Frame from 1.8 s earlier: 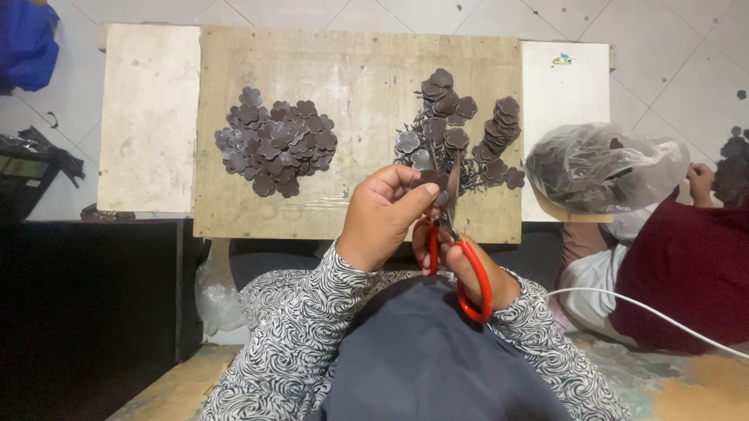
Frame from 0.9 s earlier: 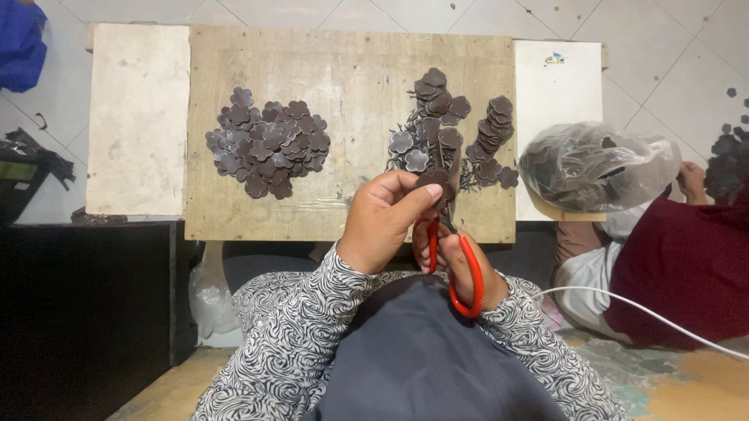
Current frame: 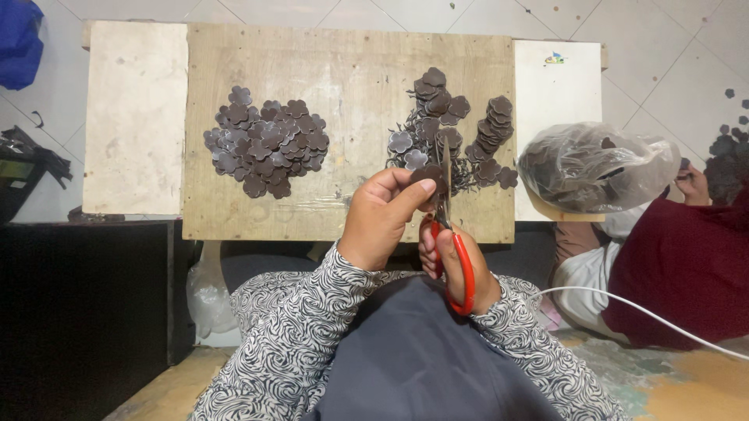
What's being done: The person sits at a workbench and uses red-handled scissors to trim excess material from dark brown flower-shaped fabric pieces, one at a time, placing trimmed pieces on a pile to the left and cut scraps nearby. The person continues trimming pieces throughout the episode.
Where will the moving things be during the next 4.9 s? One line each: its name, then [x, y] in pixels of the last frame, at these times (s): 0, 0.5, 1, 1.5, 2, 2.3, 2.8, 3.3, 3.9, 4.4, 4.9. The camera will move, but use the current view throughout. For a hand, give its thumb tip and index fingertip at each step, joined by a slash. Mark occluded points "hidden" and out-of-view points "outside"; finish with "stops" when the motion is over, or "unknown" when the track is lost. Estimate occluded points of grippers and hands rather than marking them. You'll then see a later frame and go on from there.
dark brown fabric flower: [428, 181] [421, 176] [419, 181] [417, 181] stops
left hand: [427, 185]/[427, 186] [418, 181]/[419, 180] [417, 181]/[417, 186] [417, 182]/[416, 188] [414, 181]/[414, 185] [412, 178]/[413, 183] [415, 182]/[413, 188] [414, 180]/[414, 183] [418, 187]/[419, 188] [412, 181]/[413, 186] [418, 186]/[417, 189]

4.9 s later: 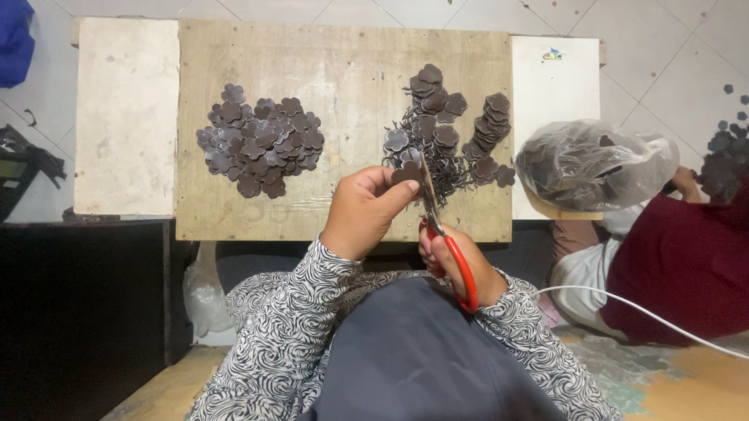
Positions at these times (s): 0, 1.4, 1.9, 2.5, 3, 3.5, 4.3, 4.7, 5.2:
red-handled scissors: [433, 220] [434, 221] [437, 228] [436, 226] [438, 226] [441, 221] [443, 217] [476, 198] [485, 197]
dark brown fabric flower: [407, 177] [413, 178] [418, 184] [419, 183] [420, 187] [422, 188] [416, 181] [386, 165] hidden
left hand: [412, 186]/[412, 189] [413, 185]/[411, 182] [417, 192]/[415, 188] [413, 188]/[411, 183] [418, 191]/[418, 188] [420, 193]/[417, 193] [411, 186]/[410, 179] [378, 173]/[377, 162] [374, 164]/[353, 142]
right hand: [437, 237]/[430, 255] [437, 239]/[428, 253] [441, 242]/[418, 251] [441, 242]/[420, 254] [444, 240]/[420, 255] [441, 229]/[431, 251] [446, 224]/[436, 249] [479, 202]/[459, 223] [484, 201]/[468, 219]

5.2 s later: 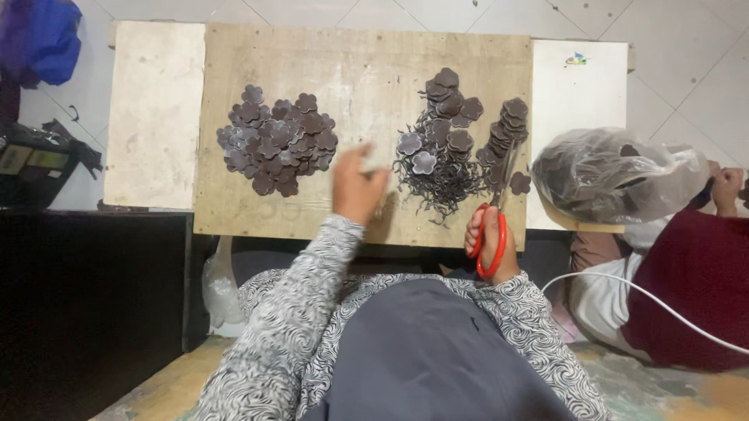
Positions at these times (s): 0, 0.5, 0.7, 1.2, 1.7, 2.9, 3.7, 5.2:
red-handled scissors: [495, 205] [503, 210] [501, 210] [511, 191] [478, 174] [471, 225] [471, 226] [467, 220]
dark brown fabric flower: [424, 163] [435, 158] [430, 150] [460, 174] [422, 184] [460, 177] [462, 167] [450, 162]
left hand: [385, 167]/[364, 144] [439, 169]/[429, 153] [426, 148]/[427, 149] [439, 166]/[464, 165] [426, 186]/[439, 180] [457, 186]/[453, 178] [459, 178]/[450, 175] [451, 173]/[443, 170]
right hand: [494, 208]/[477, 226] [499, 214]/[484, 232] [499, 213]/[483, 232] [493, 195]/[475, 205] [444, 192]/[444, 188] [468, 236]/[438, 234] [470, 239]/[440, 235] [466, 229]/[449, 247]

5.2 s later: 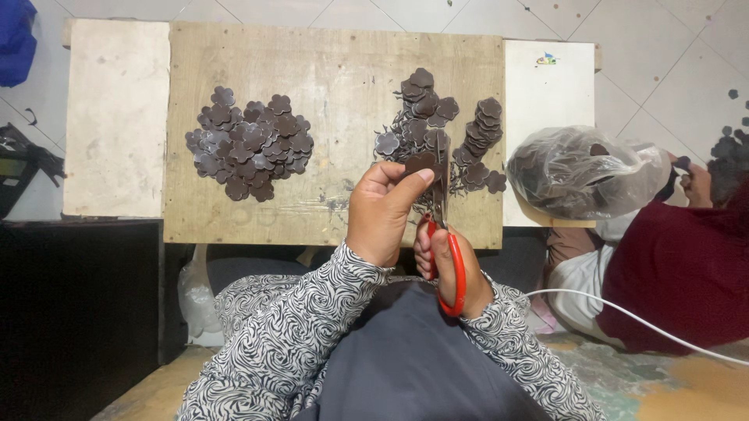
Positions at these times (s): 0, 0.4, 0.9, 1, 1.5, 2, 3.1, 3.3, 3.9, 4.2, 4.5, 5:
dark brown fabric flower: [421, 166] [418, 168] [421, 164] [424, 168] [421, 170] [419, 171] [420, 177] [427, 187] [434, 198] [434, 197] [428, 196] [428, 193]
left hand: [424, 176]/[416, 172] [419, 177]/[413, 171] [420, 173]/[417, 170] [422, 177]/[418, 173] [421, 180]/[416, 175] [416, 176]/[410, 155] [420, 185]/[412, 172] [426, 194]/[420, 187] [432, 202]/[431, 198] [433, 201]/[432, 200] [428, 199]/[427, 198] [427, 198]/[423, 197]
right hand: [441, 232]/[425, 250] [439, 232]/[427, 254] [440, 234]/[427, 253] [441, 236]/[426, 253] [442, 238]/[431, 257] [441, 241]/[433, 260] [440, 245]/[429, 258] [446, 247]/[427, 258] [457, 246]/[423, 257] [453, 246]/[424, 258] [452, 248]/[427, 259] [443, 240]/[432, 259]

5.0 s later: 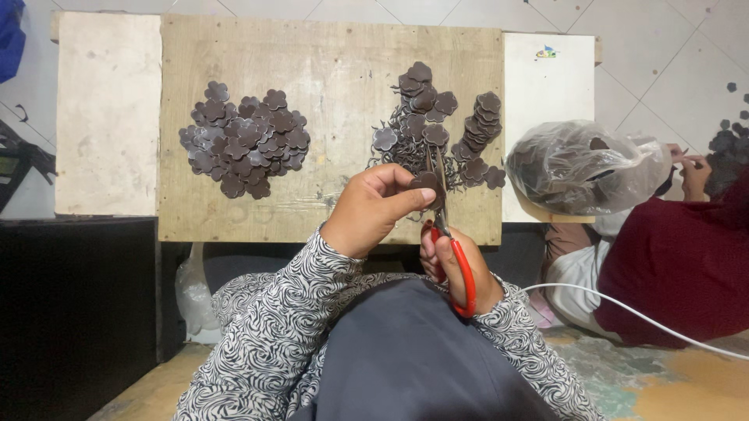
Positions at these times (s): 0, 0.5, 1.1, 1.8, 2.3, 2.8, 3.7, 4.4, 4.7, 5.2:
dark brown fabric flower: [427, 189] [425, 186] [425, 192] [418, 188] [413, 185] [410, 186] [424, 179] [424, 180] [422, 181] [417, 182]
left hand: [426, 195]/[422, 194] [421, 189]/[423, 186] [423, 193]/[427, 190] [416, 183]/[419, 185] [416, 180]/[418, 180] [419, 186]/[420, 187] [425, 185]/[420, 192] [423, 186]/[422, 193] [422, 187]/[421, 194] [417, 188]/[416, 192]

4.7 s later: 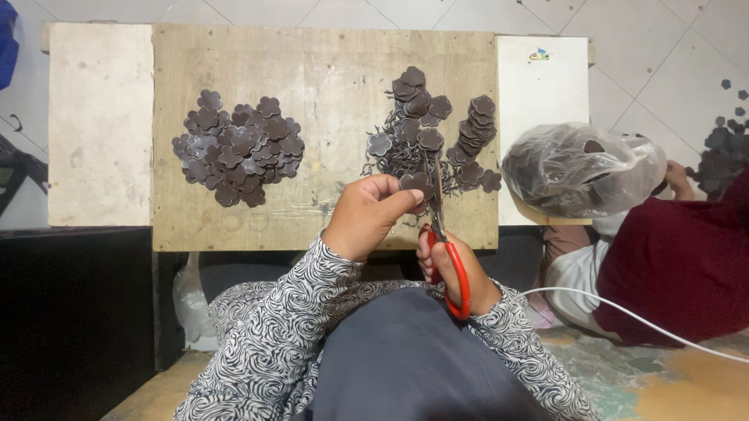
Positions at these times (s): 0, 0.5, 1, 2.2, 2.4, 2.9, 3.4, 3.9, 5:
left hand: [416, 195]/[415, 201] [410, 195]/[409, 200] [410, 186]/[408, 184] [407, 185]/[404, 182] [408, 185]/[405, 182] [414, 195]/[407, 189] [415, 193]/[409, 188] [421, 202]/[417, 198] [421, 201]/[420, 201]
right hand: [437, 244]/[426, 257] [437, 246]/[430, 262] [434, 247]/[422, 259] [433, 249]/[426, 264] [434, 247]/[428, 264] [431, 253]/[419, 260] [434, 250]/[427, 263] [448, 257]/[419, 265] [445, 251]/[423, 262]

